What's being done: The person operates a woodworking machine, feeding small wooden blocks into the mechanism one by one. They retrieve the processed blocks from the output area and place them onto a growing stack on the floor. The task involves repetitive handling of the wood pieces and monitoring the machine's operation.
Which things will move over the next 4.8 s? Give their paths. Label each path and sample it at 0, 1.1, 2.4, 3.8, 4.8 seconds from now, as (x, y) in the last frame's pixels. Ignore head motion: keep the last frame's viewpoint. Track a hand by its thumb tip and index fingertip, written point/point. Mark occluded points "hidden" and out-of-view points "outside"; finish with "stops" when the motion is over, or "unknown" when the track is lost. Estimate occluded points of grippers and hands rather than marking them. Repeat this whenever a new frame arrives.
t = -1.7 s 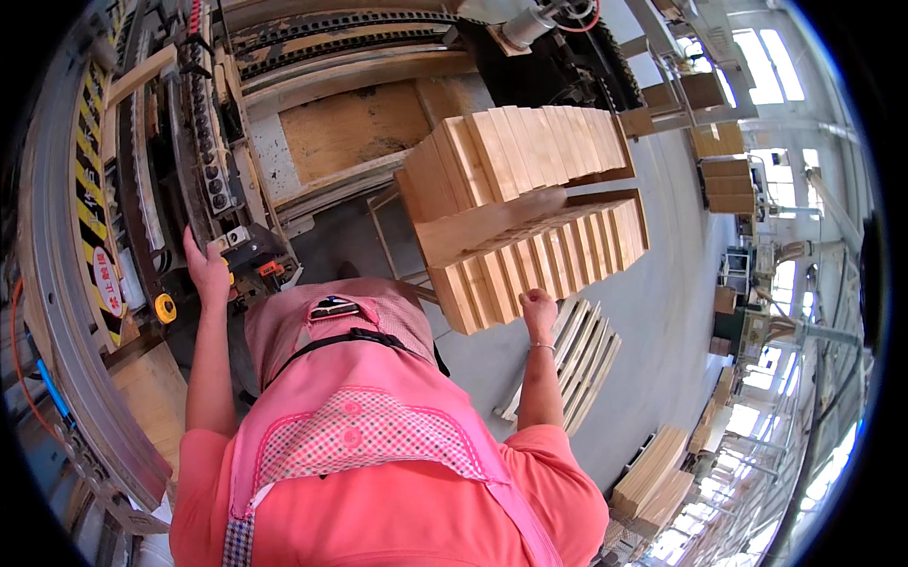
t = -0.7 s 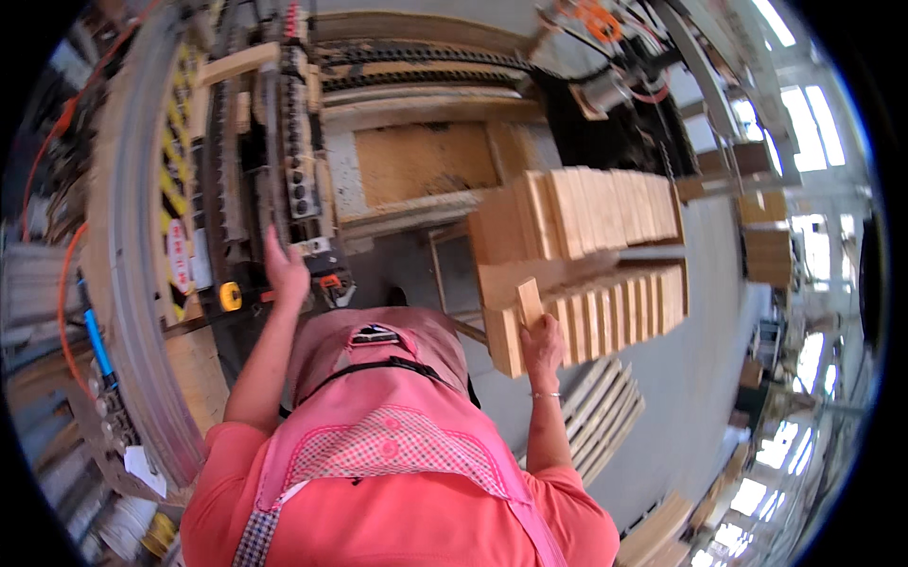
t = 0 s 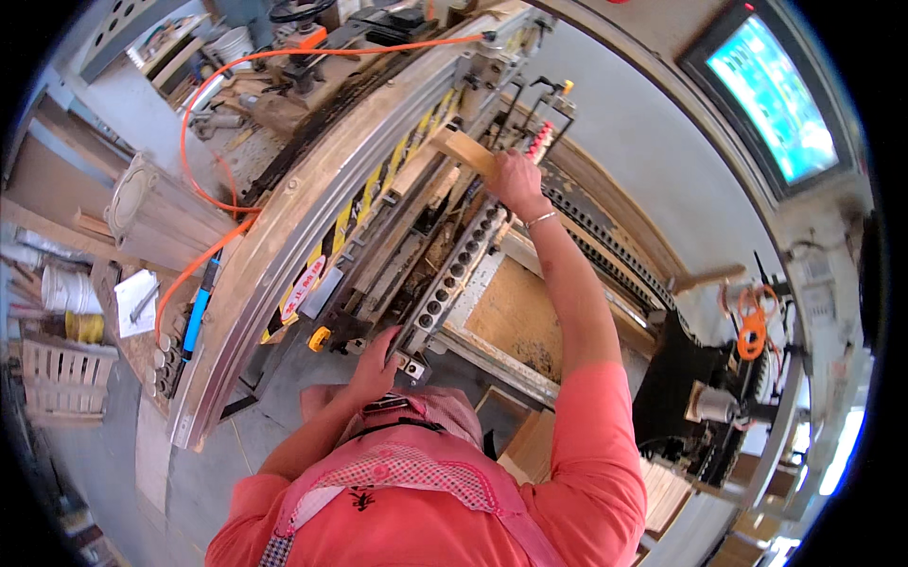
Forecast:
small wooden block: hidden (428, 283) (418, 320) (419, 320) (426, 311)
small wooden block: (470, 153) (456, 211) (460, 149) (456, 148) (464, 149)
left hand: (395, 358)/(396, 329) (437, 289)/(430, 265) (430, 334)/(425, 307) (434, 335)/(430, 312) (446, 329)/(437, 303)
right hand: (488, 175)/(499, 164) (480, 247)/(481, 224) (478, 173)/(489, 163) (469, 170)/(482, 160) (473, 162)/(488, 154)

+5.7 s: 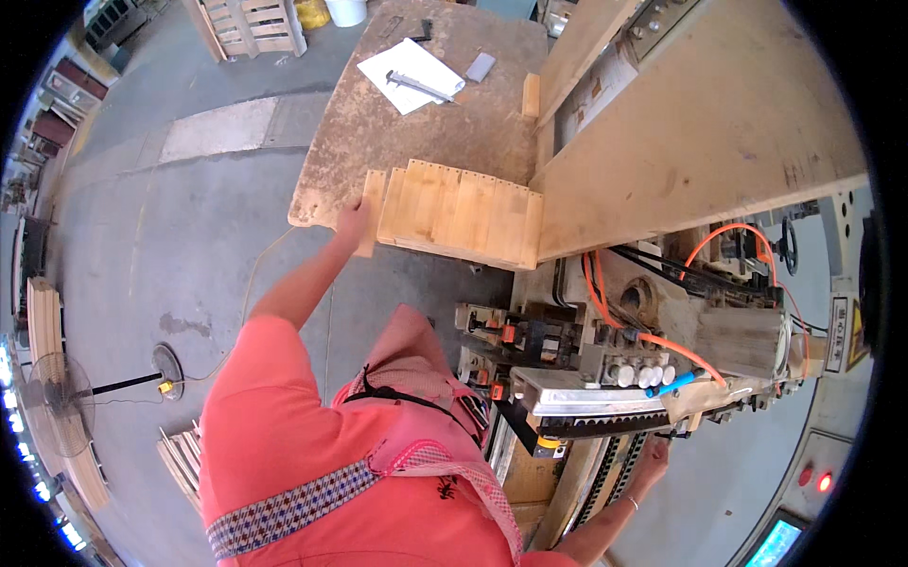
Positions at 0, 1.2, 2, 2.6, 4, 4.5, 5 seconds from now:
small wooden block: hidden (698, 407) (696, 386) (699, 386) (699, 382) (708, 403) (702, 412)
left hand: (366, 201)/(367, 198) (396, 278)/(396, 272) (572, 432)/(596, 420) (569, 431)/(590, 417) (567, 434)/(588, 416) (567, 420)/(591, 405) (582, 415)/(600, 402)
right hand: (652, 440)/(657, 441) (655, 454)/(661, 454) (680, 400)/(689, 403) (684, 400)/(691, 404) (686, 396)/(692, 400) (690, 411)/(703, 417) (452, 537)/(451, 540)

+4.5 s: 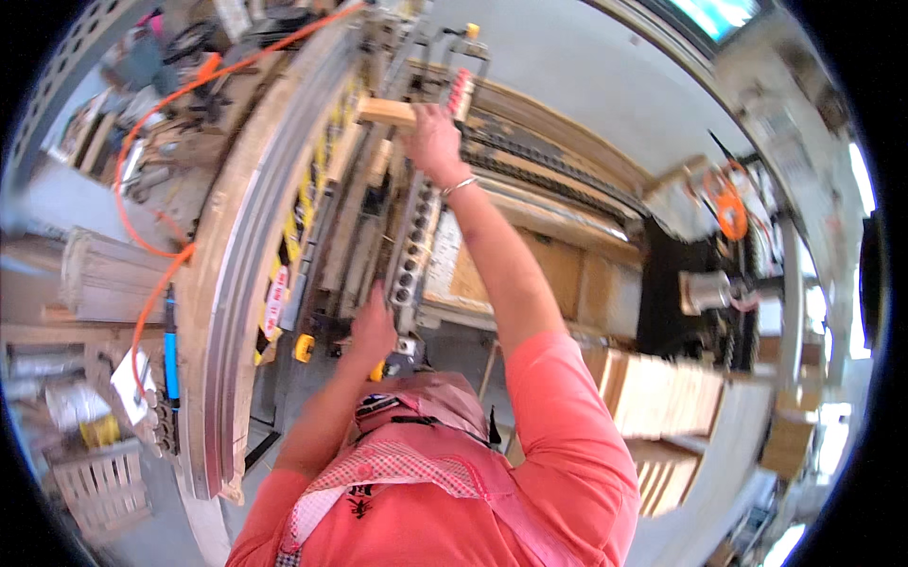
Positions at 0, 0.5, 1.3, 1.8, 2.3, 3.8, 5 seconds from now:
small wooden block: (390, 112) (404, 119) (404, 119) (404, 119) (404, 119) (389, 120) (390, 296)
small wooden block: hidden hidden (570, 473) (570, 473) (573, 473) (395, 113) (391, 117)
left hand: (389, 313)/(377, 281) (388, 292)/(378, 266) (382, 289)/(377, 262) (385, 291)/(374, 262) (387, 290)/(378, 263) (397, 316)/(382, 288) (410, 305)/(394, 286)
right hand: (405, 135)/(417, 112) (529, 443)/(536, 442) (552, 486)/(574, 484) (554, 485)/(574, 485) (561, 485)/(573, 485) (419, 127)/(425, 116) (409, 136)/(416, 118)

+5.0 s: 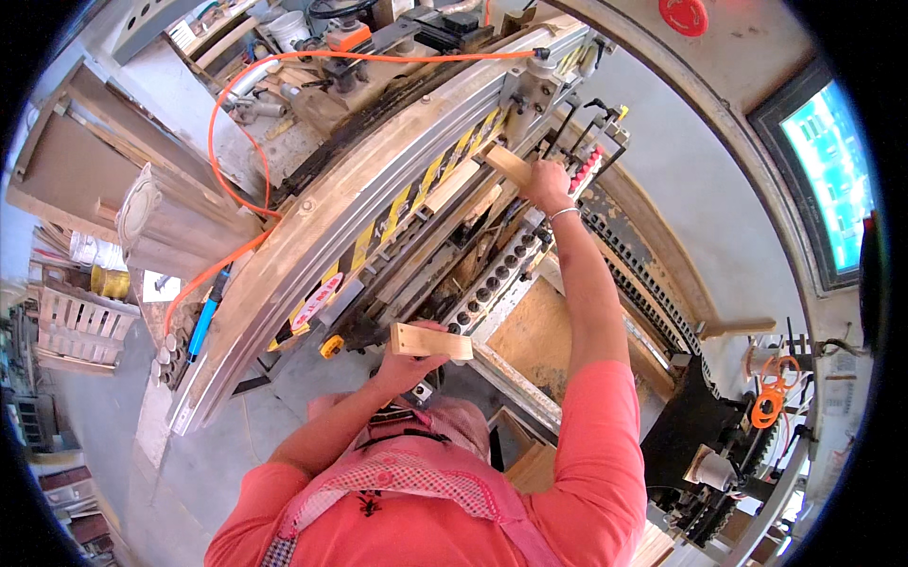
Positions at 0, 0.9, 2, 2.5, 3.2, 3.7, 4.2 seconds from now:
small wooden block: (431, 342) (431, 340) (432, 340) (428, 341) (369, 389) (232, 400) (221, 353)
small wooden block: (512, 166) (509, 166) (501, 161) (502, 162) (513, 160) (531, 164) hidden
left hand: (445, 356)/(439, 332) (441, 354)/(439, 326) (444, 357)/(441, 329) (436, 354)/(433, 327) (369, 389)/(376, 368) (226, 402)/(226, 395) (212, 352)/(214, 350)
right hand: (521, 193)/(535, 179) (516, 190)/(537, 185) (508, 180)/(524, 177) (506, 182)/(525, 172) (509, 174)/(531, 170) (530, 187)/(547, 162) (569, 318)/(578, 305)

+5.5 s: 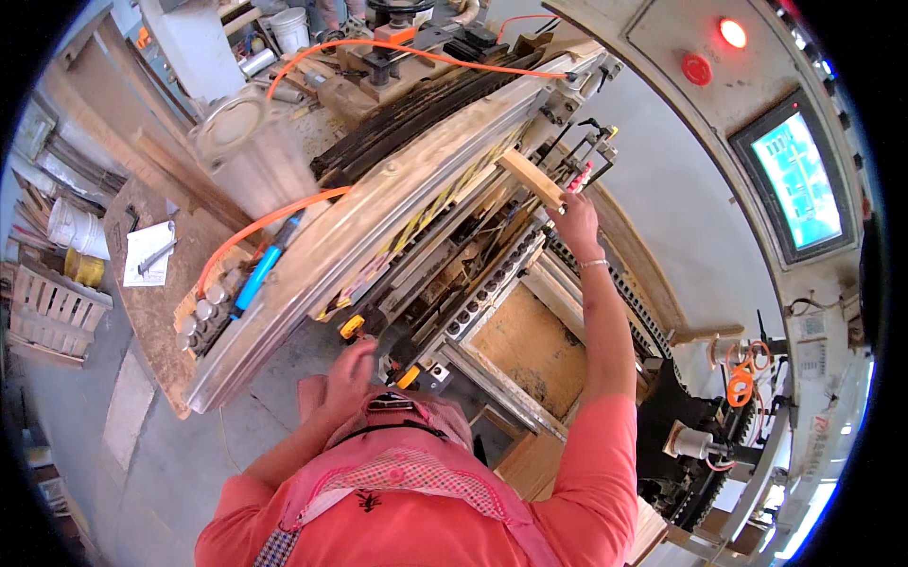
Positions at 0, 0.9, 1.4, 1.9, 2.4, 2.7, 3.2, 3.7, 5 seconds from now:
small wooden block: (532, 179) (512, 170) stops
left hand: (373, 360)/(373, 347) (437, 340)/(441, 309) (440, 338)/(444, 308) (439, 338)/(445, 308) (437, 338)/(444, 308) (437, 340)/(445, 310) (432, 340)/(440, 311) (433, 339)/(443, 309) (440, 341)/(448, 312)
right hand: (551, 210)/(563, 200) (521, 196)/(531, 187) stops

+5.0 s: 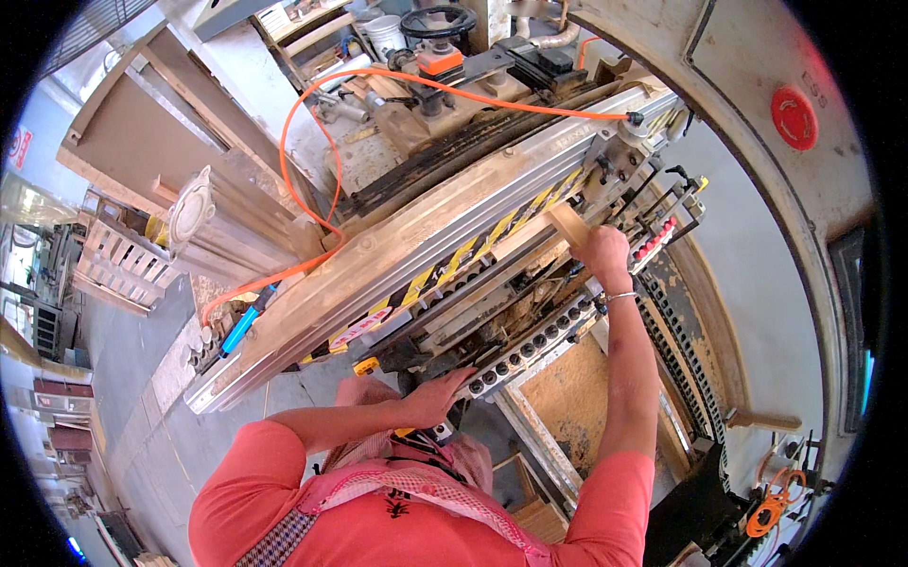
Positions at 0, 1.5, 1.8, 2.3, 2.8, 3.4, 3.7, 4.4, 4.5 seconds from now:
small wooden block: (572, 227) (586, 241) (586, 241) (586, 241) (586, 241) (586, 241) (572, 235) (584, 264) (549, 308)
small wooden block: hidden hidden outside outside outside (596, 322) (583, 227) (595, 254) (569, 294)
left hand: (457, 396)/(472, 368) (472, 363)/(483, 336) (472, 354)/(484, 326) (473, 364)/(482, 330) (471, 367)/(482, 338) (459, 388)/(472, 357) (455, 396)/(470, 365) (467, 382)/(470, 346) (488, 376)/(491, 339)
right hand: (574, 249)/(593, 245) outside outside outside outside (597, 363)/(614, 352) (596, 253)/(607, 248) (603, 297)/(616, 285) (578, 339)/(592, 321)

